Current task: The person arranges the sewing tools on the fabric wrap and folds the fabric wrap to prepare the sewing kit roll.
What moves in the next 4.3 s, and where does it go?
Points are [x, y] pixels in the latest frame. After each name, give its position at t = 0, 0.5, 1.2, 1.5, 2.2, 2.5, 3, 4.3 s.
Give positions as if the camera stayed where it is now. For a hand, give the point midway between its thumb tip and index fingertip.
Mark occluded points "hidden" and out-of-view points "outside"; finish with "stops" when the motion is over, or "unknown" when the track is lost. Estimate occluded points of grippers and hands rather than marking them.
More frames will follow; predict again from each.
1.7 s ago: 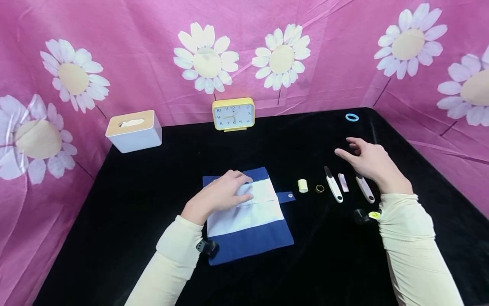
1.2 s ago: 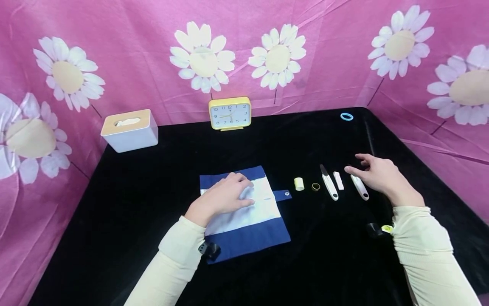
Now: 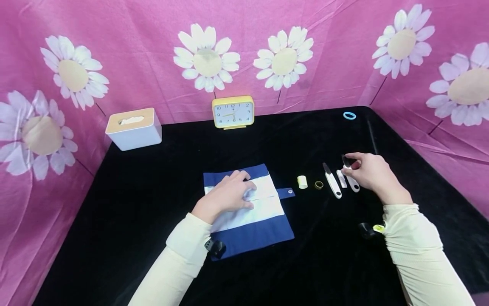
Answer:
pale pink thread snips with black cap: [350, 174] [312, 169] [275, 174] [269, 176] stops
right hand: [352, 162] [313, 156] [277, 162] [270, 163] stops

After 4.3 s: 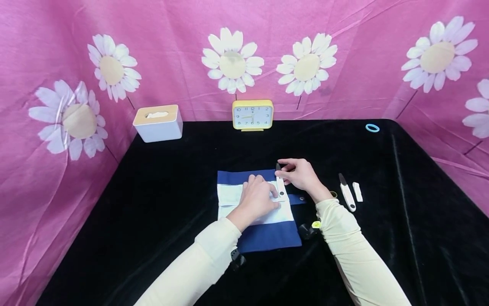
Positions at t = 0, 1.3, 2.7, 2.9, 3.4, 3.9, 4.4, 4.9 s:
pale pink thread snips with black cap: [280, 180] [280, 181] [282, 191] [282, 193] [283, 197] [283, 201] stops
left hand: [285, 203] [286, 201] [281, 204] [279, 204] [273, 205] stops
right hand: [283, 168] [283, 168] [285, 178] [284, 180] [285, 182] [286, 185] stops

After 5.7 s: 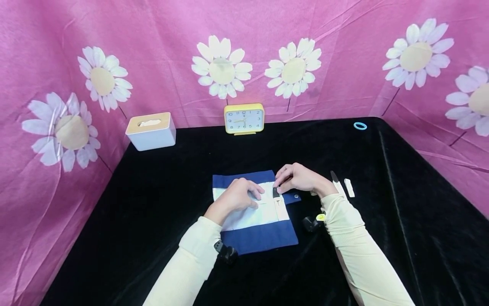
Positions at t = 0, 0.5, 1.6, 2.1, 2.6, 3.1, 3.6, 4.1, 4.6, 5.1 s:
right hand: [281, 189] [291, 166] [363, 168] [361, 172] [359, 179] [358, 182] stops

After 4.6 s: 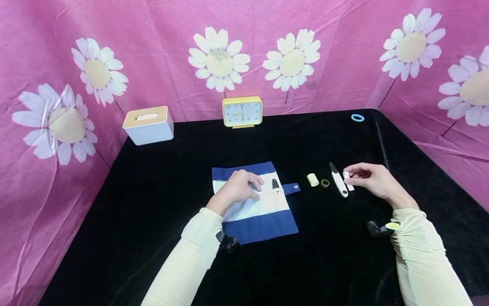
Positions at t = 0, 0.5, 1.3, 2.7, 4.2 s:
small flat white stick: [348, 181] [349, 180] [345, 172] [283, 171] [265, 177]
right hand: [354, 177] [354, 175] [351, 168] [288, 166] [269, 173]

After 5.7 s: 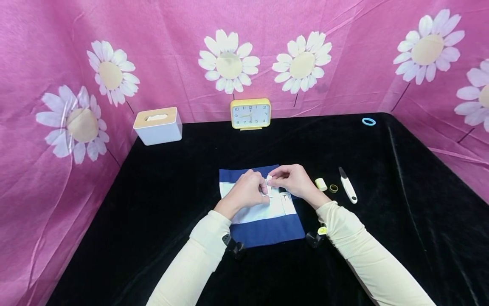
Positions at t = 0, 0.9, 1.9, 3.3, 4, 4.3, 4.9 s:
small flat white stick: [269, 185] [268, 187] [269, 194] [269, 200] stops
left hand: [271, 200] [271, 199] [272, 202] [270, 200] [268, 201] [261, 194] [257, 196]
right hand: [274, 181] [274, 183] [274, 187] [274, 192] [276, 181] [296, 164] [359, 160]

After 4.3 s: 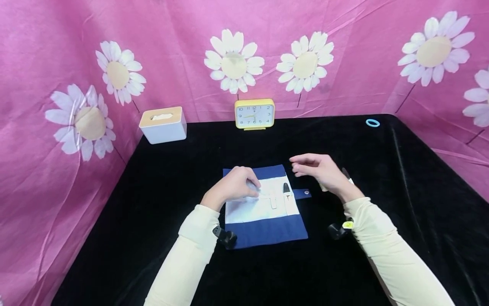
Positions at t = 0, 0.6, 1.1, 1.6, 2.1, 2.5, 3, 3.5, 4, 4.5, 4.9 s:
white thread snips with black cap: [348, 177] [348, 177] [348, 177] [348, 177] [352, 189] [354, 188] [351, 185] [327, 181] [281, 179] [268, 178] [263, 178]
right hand: [300, 164] [362, 161] [365, 165] [356, 171] [351, 175] [352, 174] [352, 169] [328, 165] [284, 163] [274, 163] [269, 163]

